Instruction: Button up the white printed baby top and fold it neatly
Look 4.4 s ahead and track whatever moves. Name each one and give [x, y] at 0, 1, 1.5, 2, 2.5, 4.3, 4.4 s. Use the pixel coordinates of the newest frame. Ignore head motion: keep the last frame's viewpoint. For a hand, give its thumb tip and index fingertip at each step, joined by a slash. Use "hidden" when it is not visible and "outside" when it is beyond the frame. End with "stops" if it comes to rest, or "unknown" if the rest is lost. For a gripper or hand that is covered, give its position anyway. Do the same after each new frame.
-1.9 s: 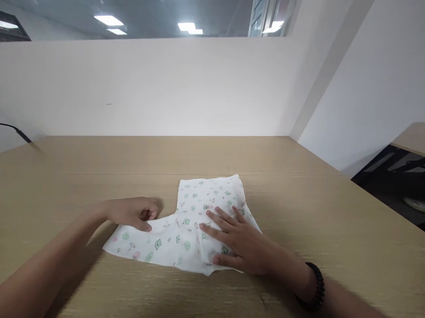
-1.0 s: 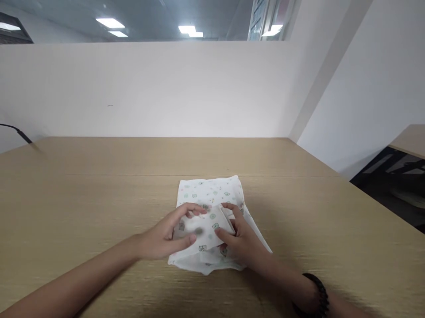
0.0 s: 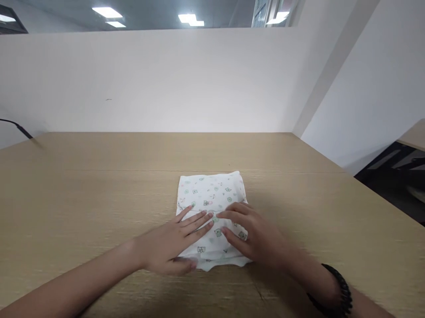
white printed baby top: [212, 217] [213, 218] [212, 219] [212, 219] [213, 214] [211, 210] [211, 203]
left hand: [197, 270]/[217, 227] [183, 265]/[201, 261] [190, 282]/[218, 241] [183, 281]/[214, 257] [187, 239]/[186, 242] [176, 218]/[187, 216] [177, 212]/[182, 212]
right hand: [224, 233]/[217, 222] [227, 266]/[226, 260] [230, 234]/[234, 229] [234, 224]/[238, 229] [260, 271]/[244, 242] [247, 218]/[239, 220] unknown

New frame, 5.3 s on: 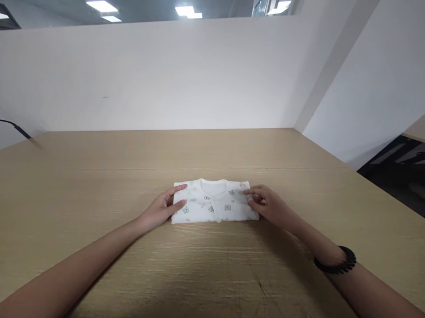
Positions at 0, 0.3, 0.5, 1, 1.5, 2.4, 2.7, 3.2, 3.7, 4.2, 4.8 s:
left hand: [188, 201]/[188, 188] [187, 205]/[183, 186] [183, 201]/[181, 182] [189, 212]/[189, 189] [173, 196]/[172, 202] [185, 204]/[177, 194] [185, 204]/[176, 192] [183, 219]/[183, 199] [183, 217]/[186, 192] [184, 217]/[187, 197] [185, 212]/[188, 199]
right hand: [249, 200]/[243, 195] [248, 202]/[243, 193] [250, 199]/[247, 191] [239, 209]/[244, 188] [248, 201]/[256, 203] [253, 196]/[256, 202] [255, 196]/[259, 201] [252, 216]/[257, 216] [252, 200]/[257, 202] [258, 220]/[258, 212] [257, 218]/[260, 204]

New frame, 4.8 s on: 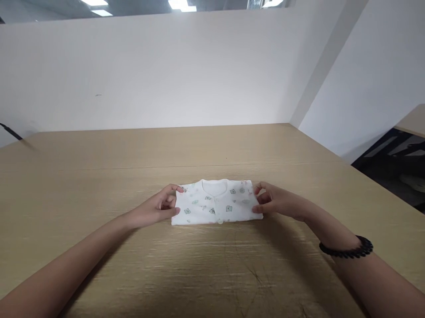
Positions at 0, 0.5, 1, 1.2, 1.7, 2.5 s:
left hand: [182, 209]/[185, 196] [183, 209]/[184, 196] [185, 205]/[182, 194] [180, 198]/[179, 189] [186, 210]/[186, 188] [188, 222]/[193, 196]
right hand: [253, 212]/[257, 198] [251, 212]/[257, 197] [249, 199]/[256, 191] [253, 192]/[255, 190] [234, 208]/[236, 186] [235, 207]/[234, 188]

